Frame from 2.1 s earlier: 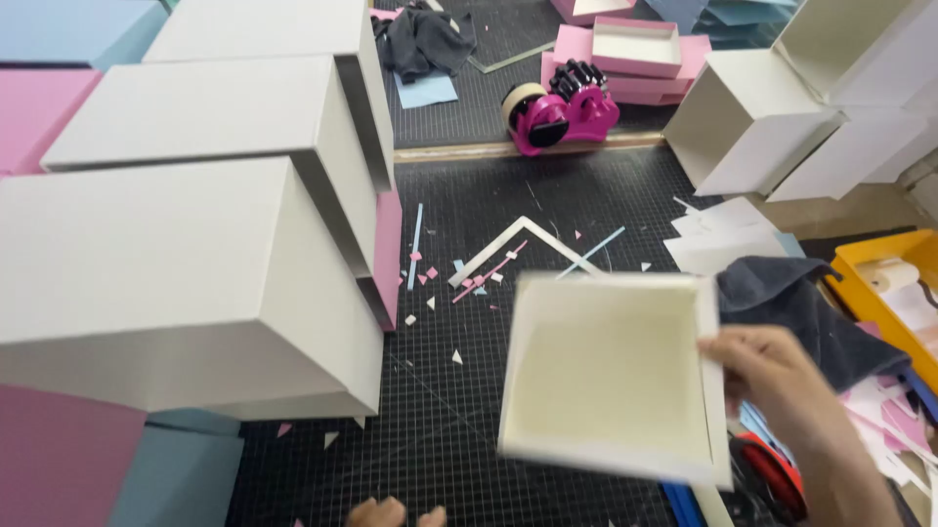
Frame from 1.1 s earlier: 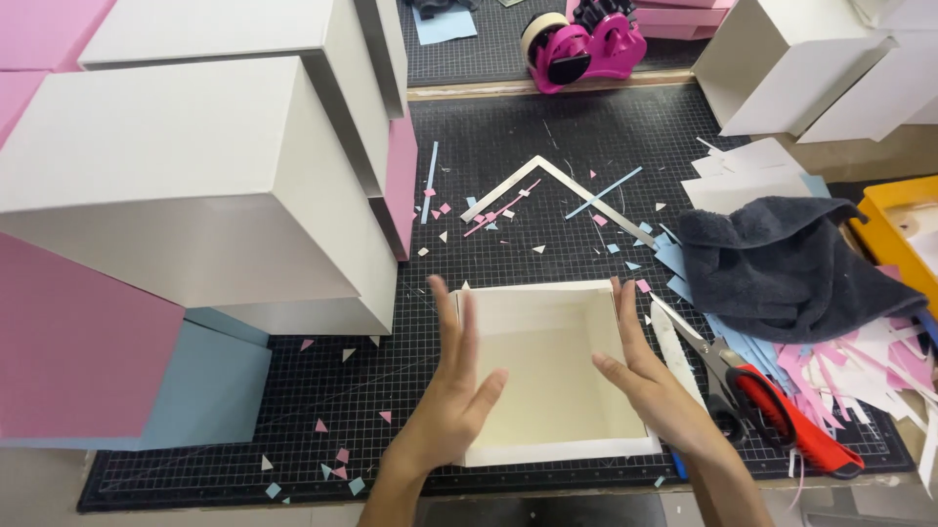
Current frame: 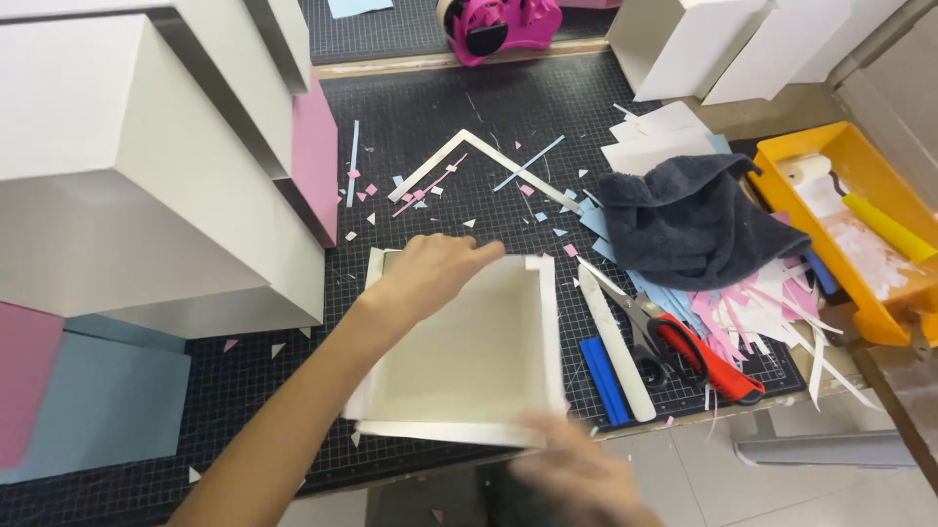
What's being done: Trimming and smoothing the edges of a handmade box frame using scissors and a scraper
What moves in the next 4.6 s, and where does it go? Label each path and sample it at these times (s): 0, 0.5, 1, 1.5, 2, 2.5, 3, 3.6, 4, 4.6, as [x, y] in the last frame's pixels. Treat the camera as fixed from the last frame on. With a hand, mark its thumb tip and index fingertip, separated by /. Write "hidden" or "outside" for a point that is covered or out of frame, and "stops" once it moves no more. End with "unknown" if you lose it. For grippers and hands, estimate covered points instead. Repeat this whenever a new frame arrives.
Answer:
white paper-covered cardboard box: [462, 348] [467, 364] stops
black-handled scissors: [646, 322] [640, 314] [686, 365] [668, 331] [658, 329] [657, 334] [656, 328] [680, 299] [567, 294] [526, 281]
left hand: [444, 267]/[477, 263] [557, 326]/[543, 254] [566, 319]/[568, 310] [543, 293]/[565, 300] [536, 289]/[563, 298] [533, 286]/[561, 299] [537, 284]/[559, 298] [549, 229]/[530, 220] [438, 217]/[430, 209] [429, 277]/[450, 279]
right hand: [546, 455]/[540, 406] [654, 356]/[657, 311] [726, 432]/[694, 357] [725, 385]/[679, 331] [723, 380]/[674, 334] [723, 382]/[672, 332] [722, 378]/[671, 324] [726, 352]/[687, 301] [618, 346]/[580, 292] [584, 322]/[548, 288]

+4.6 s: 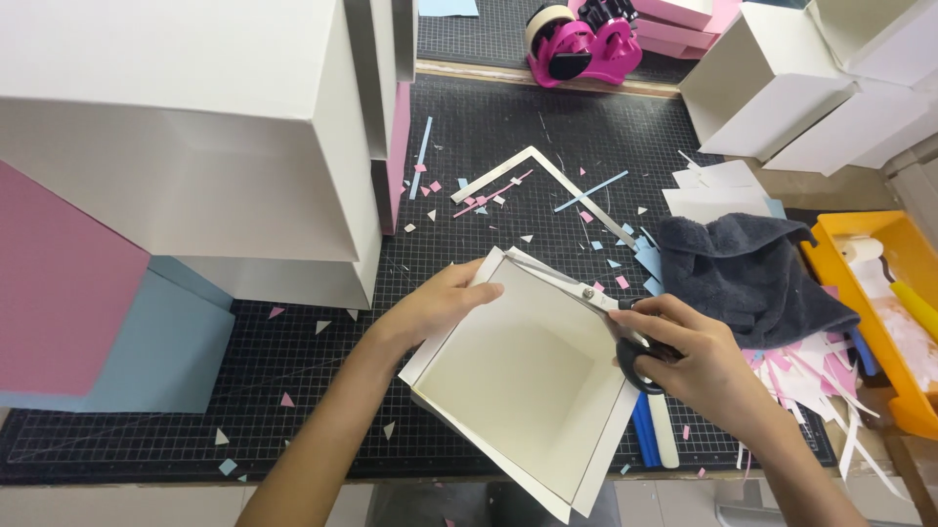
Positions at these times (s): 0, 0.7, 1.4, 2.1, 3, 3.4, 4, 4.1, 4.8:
white paper-covered cardboard box: [522, 381] [534, 395] [567, 415] [562, 370] [560, 365] stops
black-handled scissors: [608, 309] [721, 325] [757, 338] [757, 338] [757, 338] [726, 329] [734, 456] [734, 452] [721, 410]
left hand: [502, 286]/[517, 291] [473, 308]/[449, 363] [455, 347]/[481, 300] [550, 334]/[539, 261] [562, 293]/[552, 268] [647, 439]/[669, 414] [642, 437]/[635, 445] [640, 438]/[635, 445] [675, 480]/[647, 475]
right hand: [642, 359]/[614, 320] [729, 363]/[727, 332] [659, 393]/[621, 407] [570, 349]/[611, 276] [570, 429]/[562, 394] [746, 379]/[761, 331] [756, 513]/[740, 434] [754, 509]/[744, 435] [770, 459]/[734, 395]

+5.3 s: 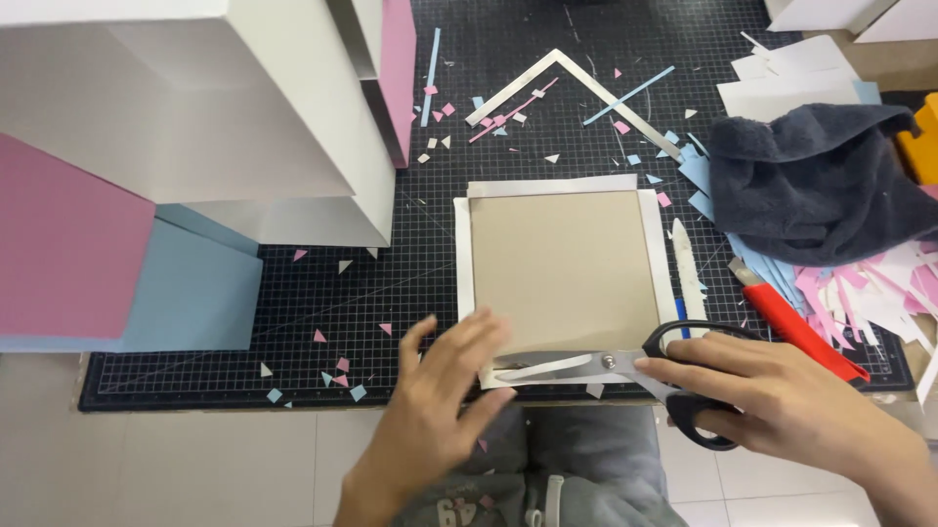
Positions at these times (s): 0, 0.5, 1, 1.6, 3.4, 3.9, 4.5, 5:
white paper-covered cardboard box: [564, 278] [557, 283] [560, 281] [560, 281] [580, 229] [580, 229] [573, 240] [591, 238]
black-handled scissors: [624, 365] [602, 360] [602, 224] [576, 195] [773, 253] stops
wooden-handled glue brush: hidden hidden hidden hidden outside outside outside [791, 370]
left hand: [512, 394]/[509, 337] [495, 390]/[494, 336] [481, 312]/[470, 259] [470, 315]/[467, 249] unknown
right hand: [695, 413]/[643, 365] [673, 396]/[621, 356] [652, 289]/[611, 230] [637, 243]/[584, 201] outside outside outside [708, 358]/[686, 351]

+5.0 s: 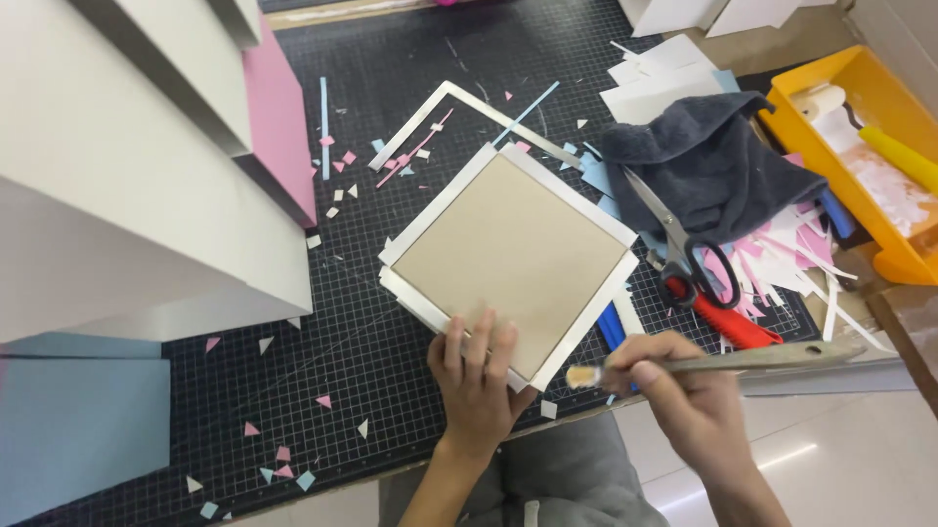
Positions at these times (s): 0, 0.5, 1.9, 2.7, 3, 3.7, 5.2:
wooden-handled glue brush: [711, 363] [694, 382] [765, 279] [756, 336] [653, 421] [741, 460] [706, 320]
left hand: [540, 390]/[511, 332] [538, 396]/[513, 333] [538, 394]/[506, 337] [553, 367]/[512, 332] [557, 371]/[513, 335] [512, 390]/[521, 342] [492, 168]/[474, 171]
right hand: [637, 366]/[617, 362] [601, 355]/[590, 357] [710, 258]/[688, 256] [667, 320]/[647, 321] [569, 403]/[572, 407] [652, 426]/[630, 421] [643, 307]/[628, 316]

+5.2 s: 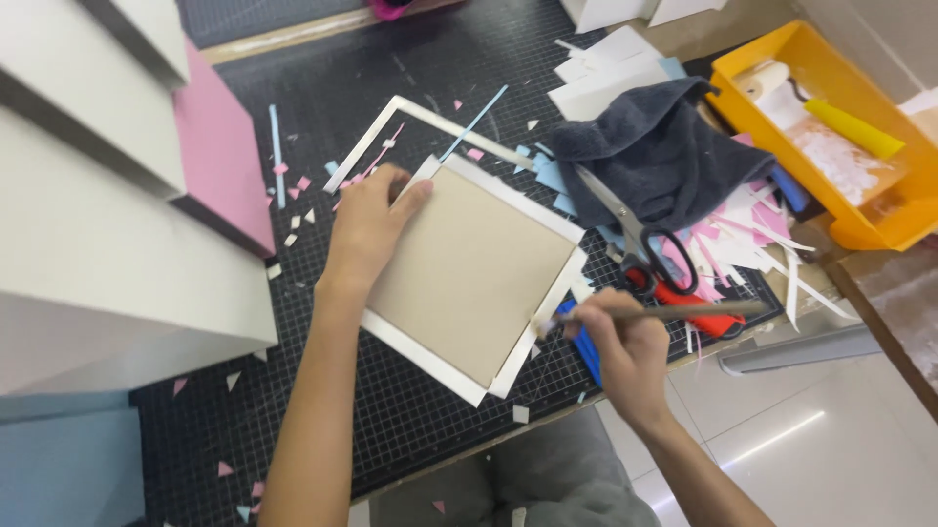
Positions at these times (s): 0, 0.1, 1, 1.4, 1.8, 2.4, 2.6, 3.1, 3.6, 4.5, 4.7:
white paper-covered cardboard box: [466, 278] [467, 277] [446, 318] [445, 316] [443, 312] [441, 317] [440, 317] [437, 319] [430, 325] [434, 322] [438, 316]
wooden-handled glue brush: [645, 313] [680, 266] [705, 349] [586, 486] [612, 416] [694, 336] [628, 430] [595, 491] [652, 299] [693, 287] [643, 368]
left hand: [428, 183]/[416, 186] [434, 182]/[414, 189] [517, 411]/[537, 380] [481, 443]/[453, 398] [480, 442]/[455, 395] [480, 450]/[452, 403] [476, 448]/[452, 400] [476, 443]/[449, 402] [480, 436]/[445, 405] [480, 438]/[445, 397] [487, 432]/[449, 395]
right hand: [585, 306]/[572, 317] [623, 249]/[604, 264] [656, 330]/[643, 326] [532, 462]/[522, 451] [544, 384]/[537, 391] [620, 311]/[607, 321] [553, 387]/[540, 384] [516, 502]/[506, 476] [594, 290]/[579, 301] [637, 273]/[619, 283] [576, 342]/[563, 346]

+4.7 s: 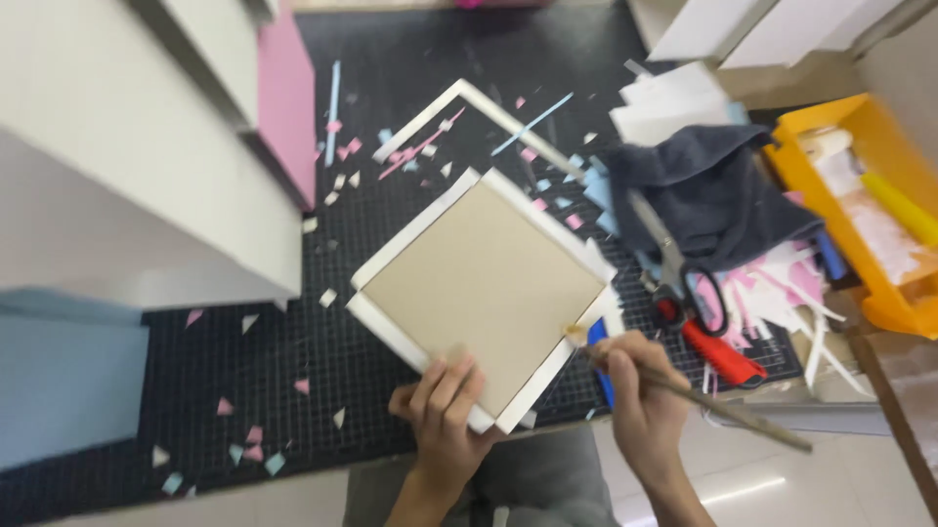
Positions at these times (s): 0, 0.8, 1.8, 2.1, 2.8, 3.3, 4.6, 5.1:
white paper-covered cardboard box: [482, 299] [491, 295] [436, 304] [445, 304] [431, 297] [436, 303] [441, 308] [431, 306]
blue plastic scraper: [601, 359] [601, 359] [573, 351] [568, 267] [531, 371] [526, 230] [535, 255] [507, 326]
left hand: [511, 424]/[478, 379] [464, 392]/[474, 384] [495, 242]/[502, 194] [505, 237]/[501, 201] [499, 226]/[490, 201] [468, 230]/[467, 180] [470, 216]/[417, 169] [479, 202]/[416, 164]
right hand: [620, 353]/[604, 354] outside [558, 365]/[565, 307] [541, 263]/[559, 243] [513, 387]/[515, 331] [513, 241]/[525, 206] [524, 260]/[542, 212] [499, 329]/[508, 283]

